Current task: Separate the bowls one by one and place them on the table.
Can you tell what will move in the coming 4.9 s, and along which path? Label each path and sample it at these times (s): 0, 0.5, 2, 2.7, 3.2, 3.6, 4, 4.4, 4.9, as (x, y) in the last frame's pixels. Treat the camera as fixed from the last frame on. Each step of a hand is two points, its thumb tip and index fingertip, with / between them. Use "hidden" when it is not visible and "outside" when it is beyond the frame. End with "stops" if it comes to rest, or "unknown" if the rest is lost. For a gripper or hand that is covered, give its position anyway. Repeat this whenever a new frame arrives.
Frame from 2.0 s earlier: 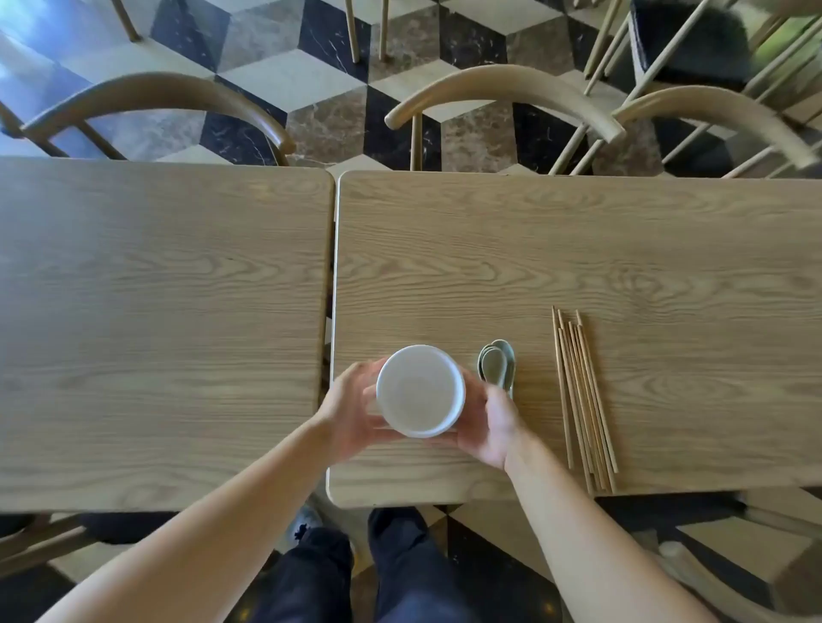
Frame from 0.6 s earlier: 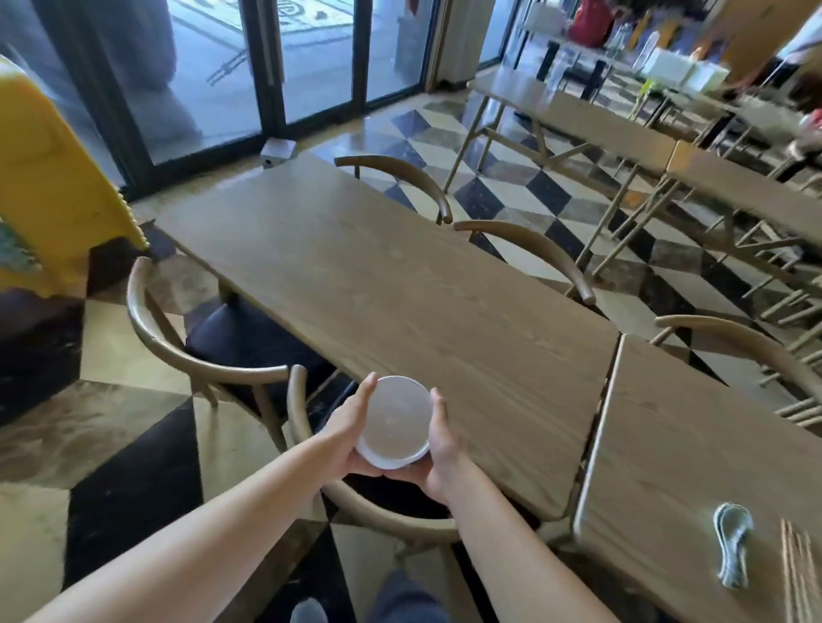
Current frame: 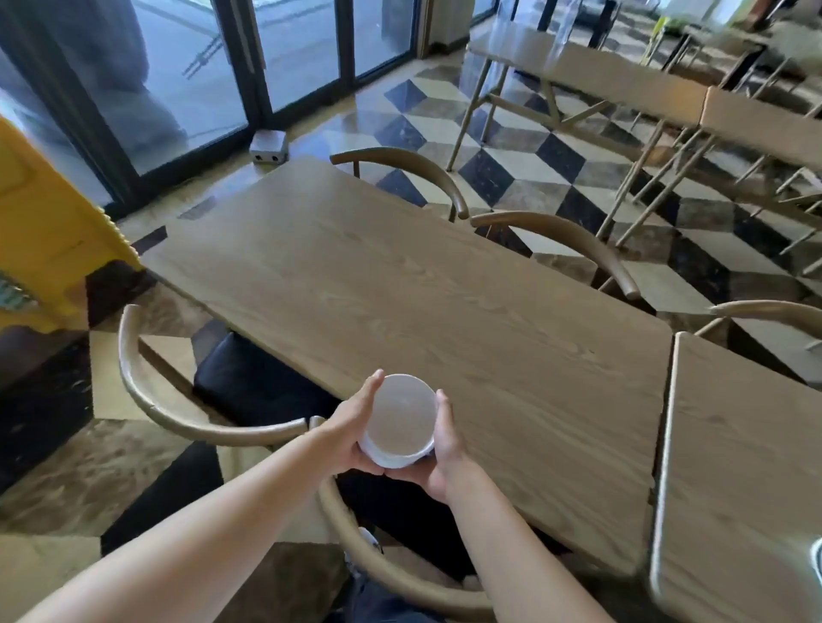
white bowl: (399, 417) (419, 346) (404, 276) (452, 321) (469, 410) (459, 412) stops
left hand: (389, 369)/(388, 403) (421, 296)/(414, 330) (380, 338)/(363, 308) stops
right hand: (435, 390)/(404, 418) (453, 327)/(428, 344) (428, 279)/(432, 281) (472, 339)/(476, 337) (488, 432)/(491, 433) (478, 431)/(481, 435) (475, 424)/(479, 430) (485, 421)/(486, 431) (445, 301)/(445, 309)

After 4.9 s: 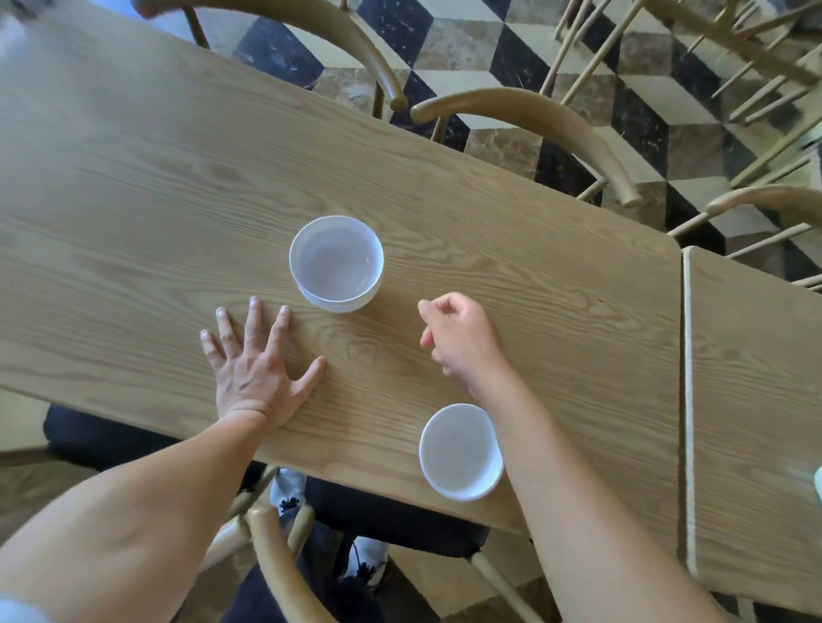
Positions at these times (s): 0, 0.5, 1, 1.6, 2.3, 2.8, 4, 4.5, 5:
white bowl: (337, 261) (337, 261) (429, 280) (483, 342) (505, 233) (507, 224) stops
left hand: (323, 358)/(282, 310) (322, 359)/(283, 311) (322, 357)/(281, 311) (365, 345)/(293, 320) (364, 345)/(290, 321) (364, 345)/(289, 324) (314, 369)/(281, 319) (178, 328)/(175, 277) (177, 329)/(174, 279)
right hand: (423, 303)/(425, 318) (376, 271)/(383, 267) (460, 303)/(464, 302) (509, 364)/(519, 362) (526, 261)/(527, 259) (528, 244)/(530, 248) (398, 366)/(399, 379) (349, 290)/(367, 296) (368, 294)/(373, 285)

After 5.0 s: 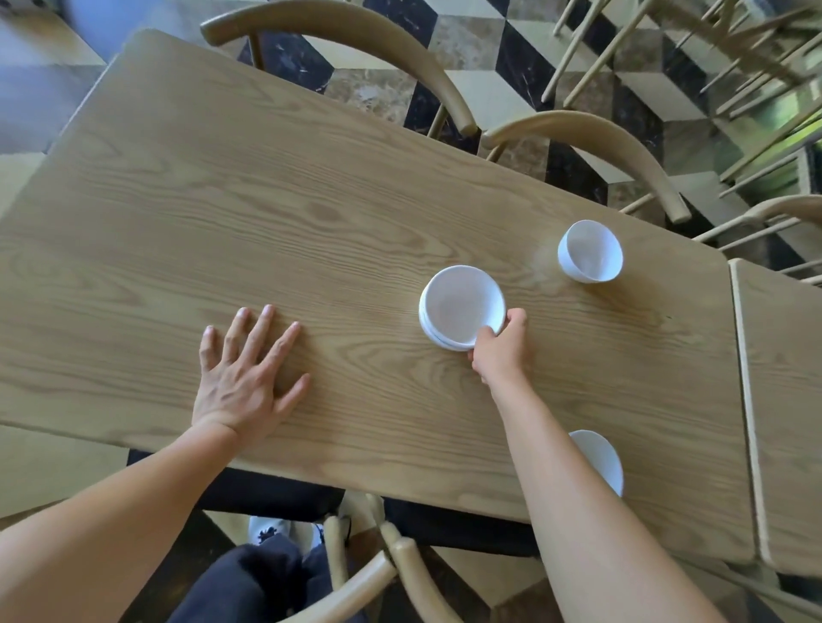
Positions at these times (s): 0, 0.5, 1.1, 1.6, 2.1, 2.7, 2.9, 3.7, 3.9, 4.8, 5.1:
white bowl: (464, 306) (483, 298) (273, 398) (157, 366) (184, 365) (208, 370) (221, 368) (214, 369) stops
white bowl: hidden (447, 312) (447, 312) (447, 312) (447, 312) (447, 312) (447, 312) (447, 312) (456, 310) (306, 264) (278, 232)
left hand: (305, 376)/(292, 324) (305, 377)/(291, 326) (146, 335)/(136, 283) (101, 323)/(89, 273) (100, 322)/(86, 272) (103, 324)/(89, 273) (125, 316)/(102, 276) (175, 283)/(130, 240) stops
right hand: (489, 332)/(494, 324) (503, 334)/(511, 318) (301, 431)/(307, 418) (199, 387)/(196, 384) (229, 375)/(227, 361) (254, 374)/(263, 365) (262, 375)/(277, 364) (447, 330)/(437, 350) (449, 350)/(443, 348) (327, 305)/(324, 298) (300, 265)/(301, 262)

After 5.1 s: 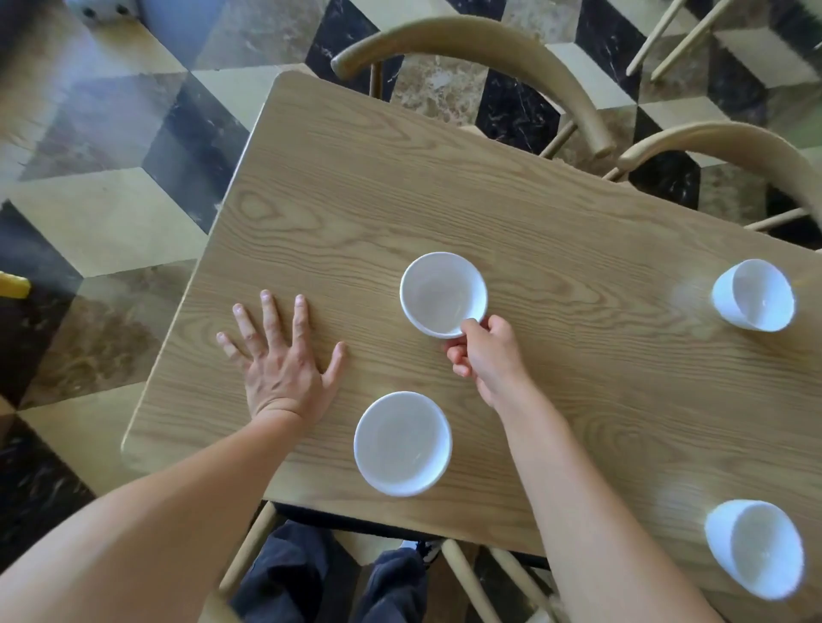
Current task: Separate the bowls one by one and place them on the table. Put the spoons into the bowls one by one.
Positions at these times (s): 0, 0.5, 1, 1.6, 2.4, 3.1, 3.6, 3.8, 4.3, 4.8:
white bowl: (443, 295) (451, 209) (455, 179) stops
left hand: (342, 345)/(296, 303) (340, 347)/(296, 306) (339, 349)/(295, 308) (340, 348)/(296, 307) (503, 621)/(482, 595) outside outside outside outside outside
right hand: (464, 329)/(465, 325) (465, 251)/(458, 244) (469, 221)/(457, 217) (471, 228)/(466, 231) outside outside outside outside outside outside

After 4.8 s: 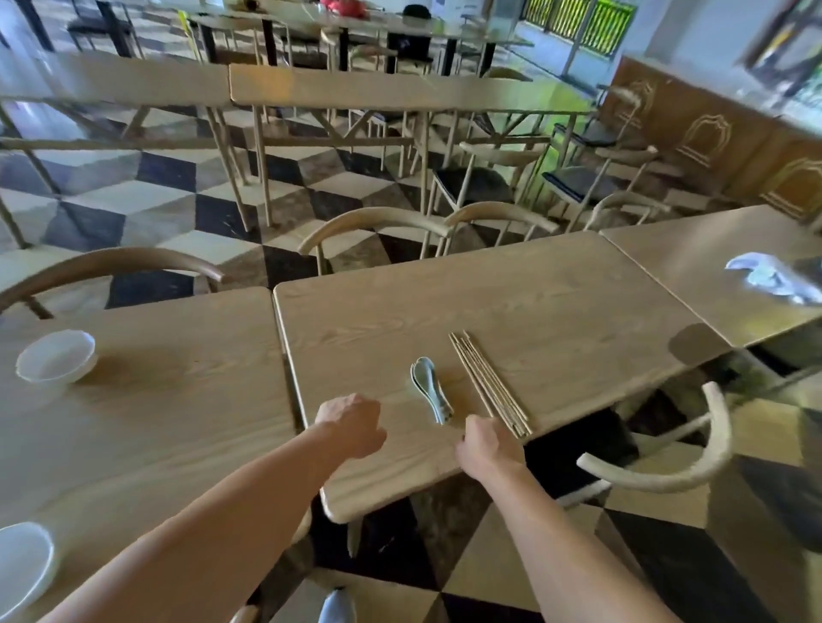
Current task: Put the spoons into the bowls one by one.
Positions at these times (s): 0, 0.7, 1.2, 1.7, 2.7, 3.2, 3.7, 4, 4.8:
ceramic soup spoon: hidden (429, 382) (432, 369) (402, 381) outside outside outside outside (20, 567)
stack of ceramic soup spoons: (430, 388) (430, 388) (429, 370) (398, 382) outside outside outside outside outside
left hand: (383, 424)/(372, 418) (423, 389)/(408, 391) (434, 375)/(439, 367) (412, 385)/(394, 390) outside outside outside outside outside
right hand: (465, 438)/(467, 435) (435, 383)/(442, 388) (435, 381)/(437, 381) (411, 395)/(410, 400) outside outside (9, 589)/(3, 600) (9, 577)/outside (35, 555)/(49, 566)

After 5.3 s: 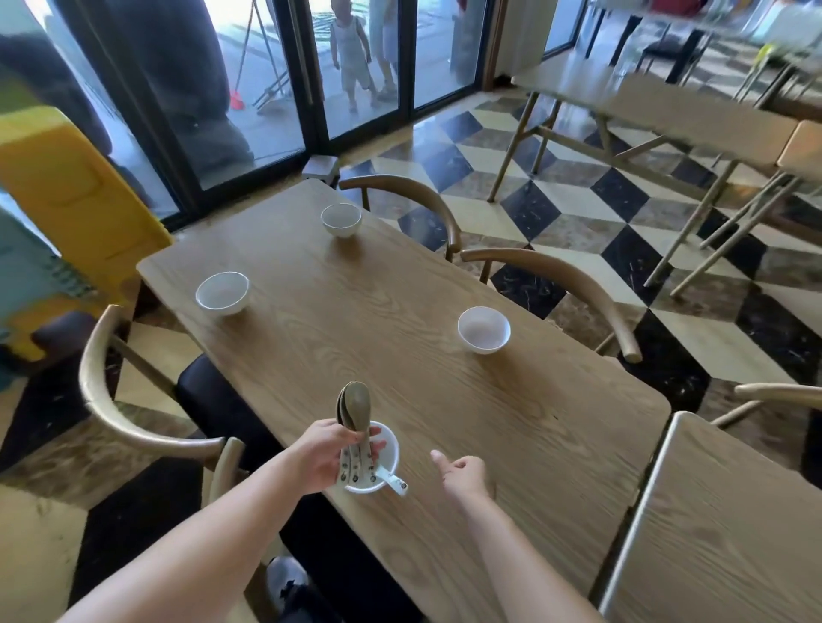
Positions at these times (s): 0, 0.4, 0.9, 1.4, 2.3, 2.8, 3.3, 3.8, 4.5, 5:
ceramic soup spoon: (361, 424) (396, 410) (425, 374) (484, 332) (494, 331) (499, 327) (487, 329) stops
stack of ceramic soup spoons: (352, 434) (388, 422) (401, 399) (399, 389) (382, 398) (378, 402) (372, 405) (376, 412) (380, 471) (66, 613)
left hand: (364, 442)/(376, 437) (403, 431)/(406, 428) (411, 400)/(414, 395) (410, 398)/(414, 388) (395, 408)/(396, 397) (389, 411)/(392, 402) (383, 413)/(386, 404) (388, 424)/(390, 413) (407, 491)/(413, 488) (95, 598)/(124, 602)
right hand: (431, 448)/(448, 476) (411, 438)/(414, 452) (457, 395)/(457, 393) (506, 343)/(509, 343) (513, 344)/(514, 344) (516, 341)/(517, 340) (505, 341)/(507, 343) (523, 360)/(523, 359) (379, 512)/(386, 519) outside

